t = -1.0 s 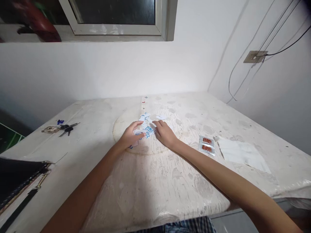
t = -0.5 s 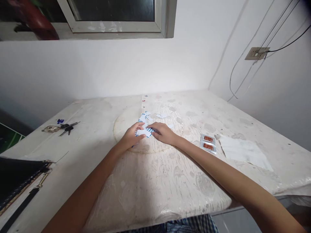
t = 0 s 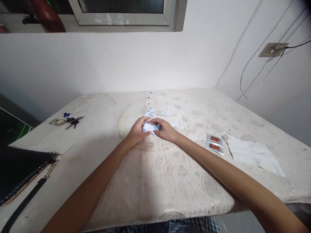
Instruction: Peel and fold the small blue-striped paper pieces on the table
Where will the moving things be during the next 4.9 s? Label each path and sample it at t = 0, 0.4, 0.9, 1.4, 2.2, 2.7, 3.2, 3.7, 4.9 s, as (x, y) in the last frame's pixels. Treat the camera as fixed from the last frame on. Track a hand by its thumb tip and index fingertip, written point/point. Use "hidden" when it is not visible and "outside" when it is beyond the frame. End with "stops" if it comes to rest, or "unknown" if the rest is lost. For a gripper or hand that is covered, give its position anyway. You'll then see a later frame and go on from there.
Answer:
bunch of blue-striped paper pieces: (150, 127) (152, 123) (154, 120) (153, 123) (156, 124) (153, 125) (152, 126) (154, 126) (150, 125)
left hand: (152, 132)/(151, 119) (151, 118)/(152, 114) (140, 108)/(142, 99) (151, 127)/(153, 120) (155, 113)/(158, 113) (151, 110)/(154, 111) (147, 113)/(150, 112) (155, 113)/(157, 114) (151, 130)/(149, 120)
right hand: (155, 131)/(150, 122) (157, 121)/(155, 114) (172, 111)/(167, 106) (163, 132)/(158, 126) (168, 126)/(161, 119) (161, 119)/(156, 118) (154, 114)/(152, 112) (164, 117)/(160, 113) (165, 130)/(161, 129)

